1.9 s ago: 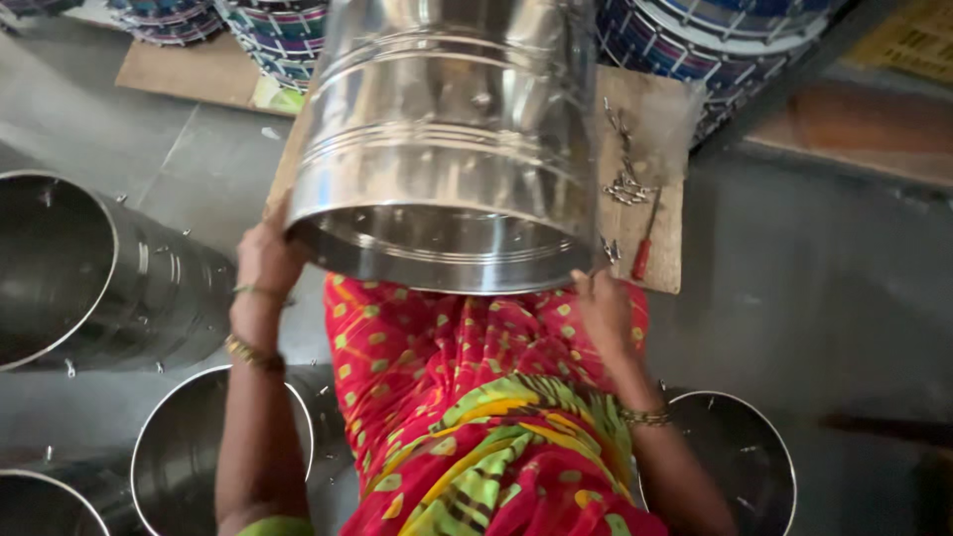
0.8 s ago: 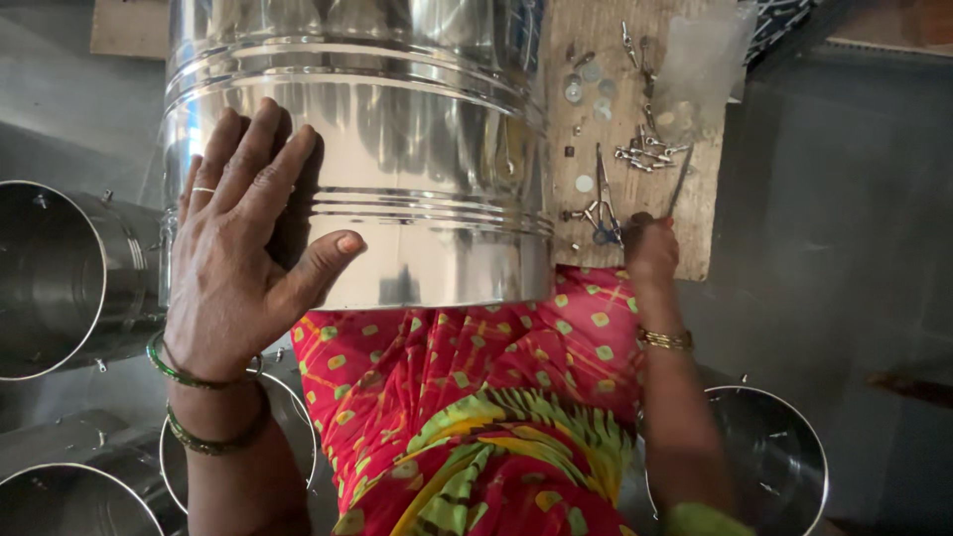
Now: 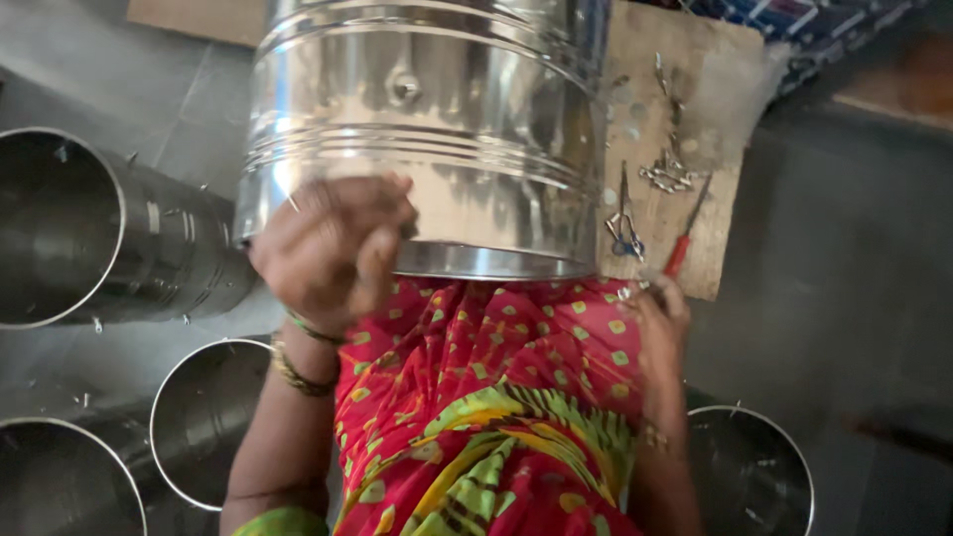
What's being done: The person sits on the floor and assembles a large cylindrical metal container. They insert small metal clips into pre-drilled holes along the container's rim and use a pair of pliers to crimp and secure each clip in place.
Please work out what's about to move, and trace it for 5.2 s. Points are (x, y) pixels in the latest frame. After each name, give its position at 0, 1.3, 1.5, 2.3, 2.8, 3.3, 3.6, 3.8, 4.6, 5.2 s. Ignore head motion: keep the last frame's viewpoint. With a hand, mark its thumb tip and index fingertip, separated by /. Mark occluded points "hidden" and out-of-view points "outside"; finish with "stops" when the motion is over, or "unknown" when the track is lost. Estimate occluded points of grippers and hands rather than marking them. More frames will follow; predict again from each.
large shiny steel cylinder shell: (424, 134) (441, 140) (441, 140) (470, 131) (447, 123) (474, 138) stops
small metal lug bolt: (633, 290) (468, 280) (473, 280) (460, 281) (452, 282) (457, 286) (464, 279) (465, 283) (475, 276) (477, 280)
left hand: (394, 220)/(401, 217) (457, 291)/(448, 273) (459, 286)/(453, 267) (375, 241)/(357, 215) (433, 289)/(423, 270) (445, 297)/(441, 275) (444, 290)/(441, 269) (447, 293)/(446, 274) (460, 286)/(460, 265) (458, 288)/(455, 269)
right hand: (636, 290)/(641, 278) (510, 289)/(505, 273) (511, 289)/(503, 275) (659, 229)/(630, 231) (516, 276)/(496, 275) (503, 286)/(495, 278) (507, 287)/(500, 277) (517, 285)/(510, 283) (514, 283)/(511, 270) (521, 277)/(511, 268)

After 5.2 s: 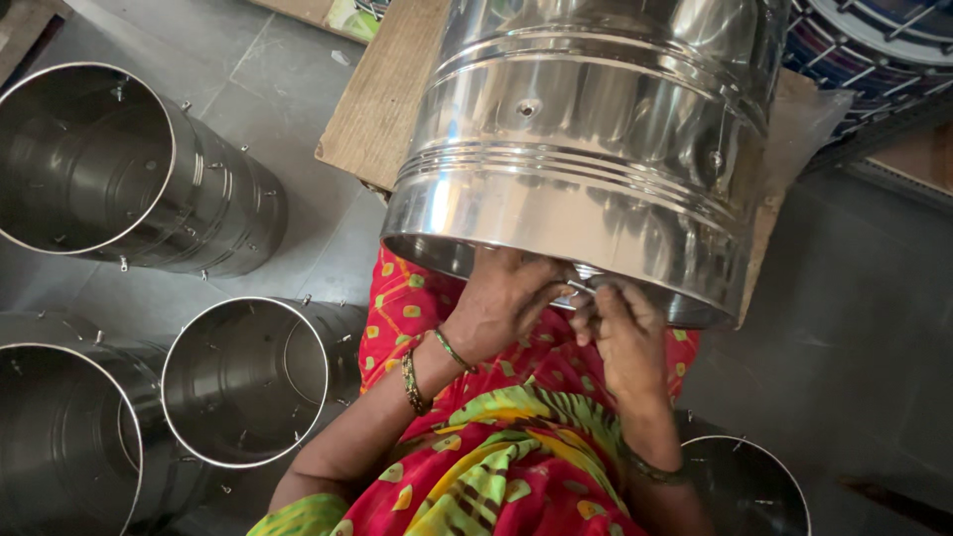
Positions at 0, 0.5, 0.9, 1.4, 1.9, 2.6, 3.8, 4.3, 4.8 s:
large shiny steel cylinder shell: (588, 149) (588, 149) (588, 149) (588, 149) (588, 149) (621, 113) (617, 110) (596, 153) (581, 150)
small metal lug bolt: (579, 287) (577, 285) (577, 284) (578, 288) (576, 286) (473, 117) hidden hidden (574, 332)
left hand: (560, 292)/(562, 274) (560, 291)/(560, 274) (559, 289)/(559, 271) (560, 293)/(561, 274) (556, 291)/(555, 275) (465, 128)/(461, 108) (571, 82)/(561, 80) (526, 285)/(529, 261) (548, 331)/(557, 335)
right hand: (604, 290)/(596, 279) (600, 300)/(599, 283) (599, 303)/(595, 286) (603, 298)/(590, 287) (600, 303)/(597, 284) (601, 315)/(597, 305) (579, 313)/(574, 300) (611, 331)/(609, 314) (563, 374)/(565, 357)

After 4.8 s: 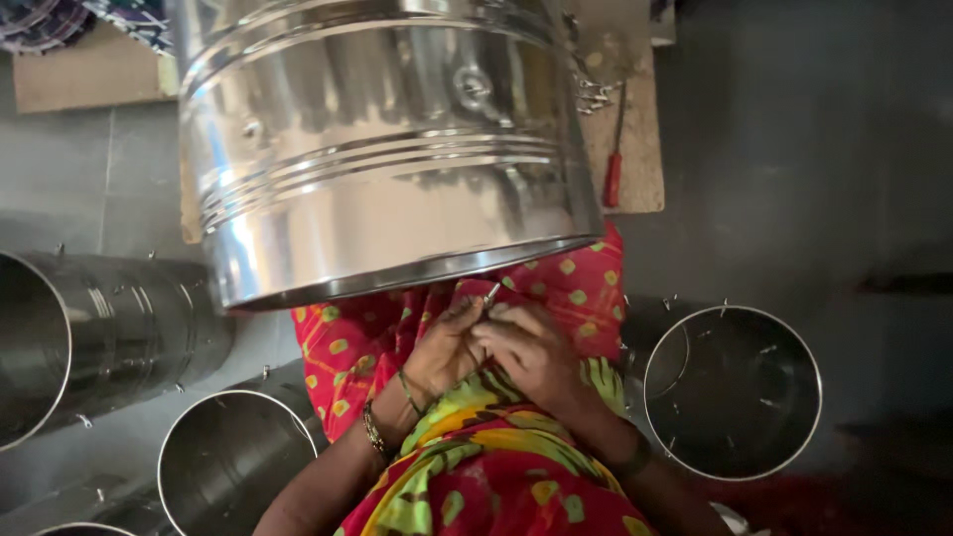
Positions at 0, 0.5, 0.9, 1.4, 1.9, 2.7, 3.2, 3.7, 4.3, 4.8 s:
large shiny steel cylinder shell: (387, 141) (387, 141) (387, 141) (387, 141) (387, 141) (387, 141) (309, 92) (311, 78) (334, 85) (329, 80)
blue-handled scissors: hidden (556, 164) (556, 164) (556, 164) (591, 130) (701, 20) (214, 102) (147, 92) (92, 189) outside
small metal lug bolt: (490, 295) (490, 310) (485, 314) (473, 313) (473, 305) hidden hidden hidden hidden hidden
left hand: (473, 303)/(484, 303) (478, 313)/(486, 310) (471, 319)/(476, 310) (456, 314)/(467, 308) (459, 308)/(470, 301) (318, 296)/(327, 332) (228, 291)/(189, 264) (232, 285)/(200, 252) (246, 295)/(209, 236) (259, 291)/(224, 227)
right hand: (487, 342)/(481, 326) (526, 332)/(523, 316) (597, 179)/(593, 167) (586, 150)/(584, 138) (551, 171)/(555, 169) (748, 97)/(730, 102) (417, 67)/(384, 30) (336, 62)/(310, 25) (344, 193)/(290, 155) outside

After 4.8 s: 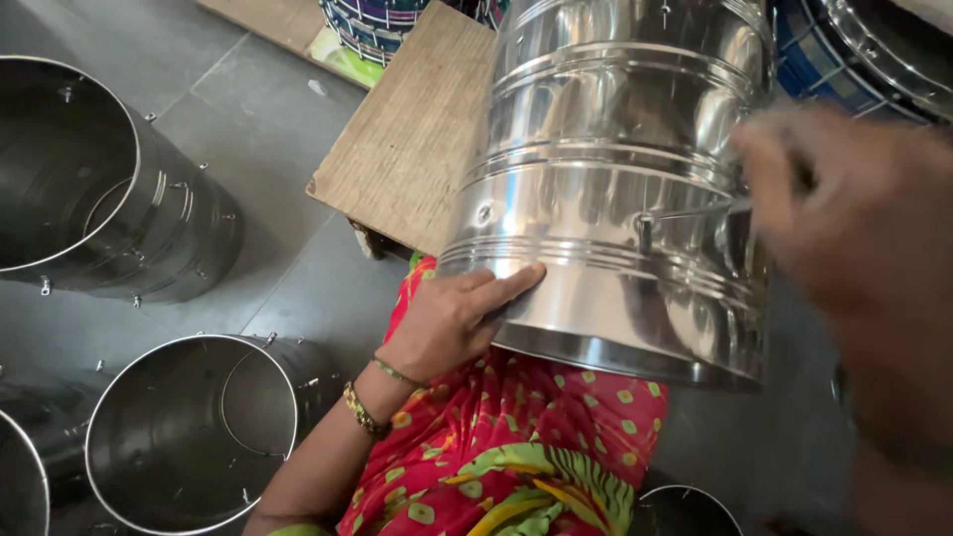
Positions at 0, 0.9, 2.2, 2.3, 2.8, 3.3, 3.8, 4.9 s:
large shiny steel cylinder shell: (618, 186) (615, 180) (614, 177) (613, 172) (618, 179) (620, 180) (607, 176) (598, 181)
blue-handled scissors: (722, 211) (686, 153) (703, 211) (708, 207) (692, 208) (676, 209) (657, 211) (849, 221)
left hand: (499, 315)/(540, 265) (490, 324)/(524, 269) (468, 331)/(501, 270) (472, 329)/(506, 269) (501, 330)/(550, 274) (486, 334)/(523, 274) (442, 335)/(478, 274) (393, 286)/(413, 227)
right hand: (753, 144)/(753, 147) (646, 49)/(637, 52) (794, 164)/(771, 163) (809, 178)/(784, 174) (547, 61)/(598, 89) (501, 12)/(543, 39) (740, 172)/(722, 179) (907, 187)/(907, 181)

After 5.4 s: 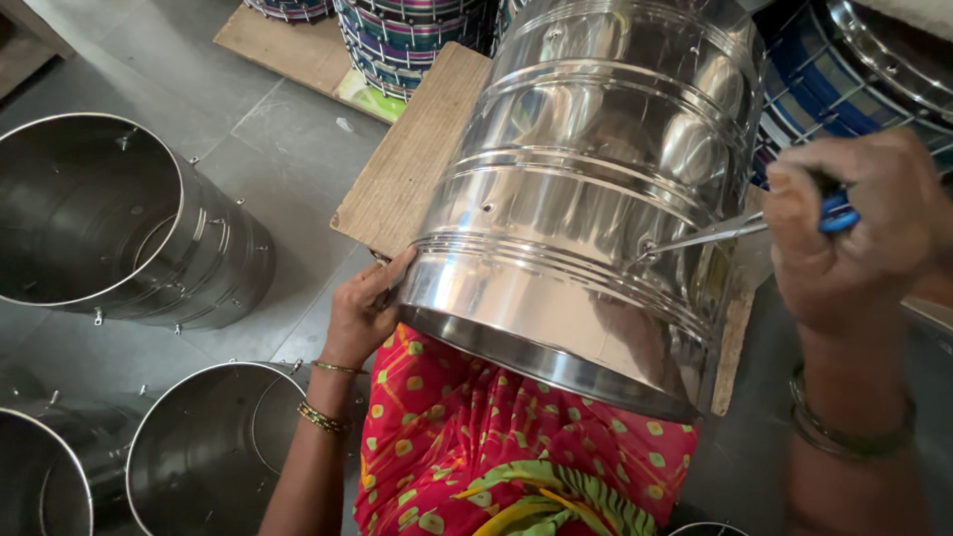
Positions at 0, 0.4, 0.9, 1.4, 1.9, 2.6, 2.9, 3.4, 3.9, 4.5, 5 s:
large shiny steel cylinder shell: (585, 205) (594, 196) (622, 208) (617, 204) (608, 206) (607, 203) (594, 196) (554, 198) (577, 195) (558, 195) (584, 198)
blue-handled scissors: (752, 226) (710, 265) (742, 280) (719, 193) (754, 195) (676, 212) (638, 221) (567, 236) (579, 199) (633, 196) (654, 204)
left hand: (392, 301)/(412, 245) (503, 335)/(526, 269) (542, 324)/(603, 276) (583, 359)/(641, 305) (588, 343)/(634, 288) (598, 325)/(631, 278) (568, 334)/(572, 315) (520, 307)/(580, 255) (532, 330)/(597, 285) (474, 316)/(534, 260) (467, 307)/(525, 261)
right hand: (779, 192)/(805, 176) (781, 264)/(781, 264) (824, 290)/(801, 291) (758, 86)/(759, 93) (822, 108)/(809, 112) (676, 230)/(693, 228) (547, 213)/(590, 187) (504, 144)/(541, 136) (428, 86)/(441, 81) (683, 125)/(653, 149) (683, 205)/(709, 174)

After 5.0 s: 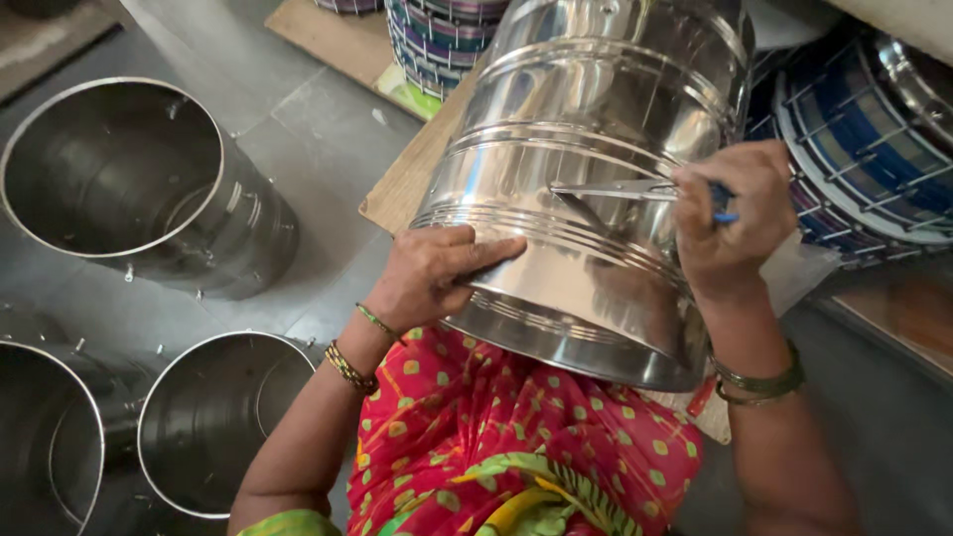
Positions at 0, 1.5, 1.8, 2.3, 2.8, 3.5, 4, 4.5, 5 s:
large shiny steel cylinder shell: (584, 186) (612, 211) (603, 212) (594, 211) (600, 218) (605, 202) (601, 208) (592, 188) (554, 207)
blue-handled scissors: (648, 192) (815, 304) (790, 290) (750, 261) (663, 333) (710, 247) (735, 224) (623, 267) hidden
left hand: (462, 281)/(520, 239) (487, 303)/(552, 266) (487, 302)/(545, 263) (489, 316)/(544, 274) (470, 302)/(500, 258) (497, 315)/(546, 267) (508, 305)/(554, 258) (501, 320)/(546, 255) (497, 318)/(537, 275)
right hand: (673, 193)/(703, 169) (905, 318)/(901, 302) (867, 295)/(880, 277) (827, 249)/(819, 241) (723, 396)/(721, 368) (794, 175)/(764, 190) (843, 159)/(827, 146) (528, 353)/(531, 352) (528, 205)/(561, 201)

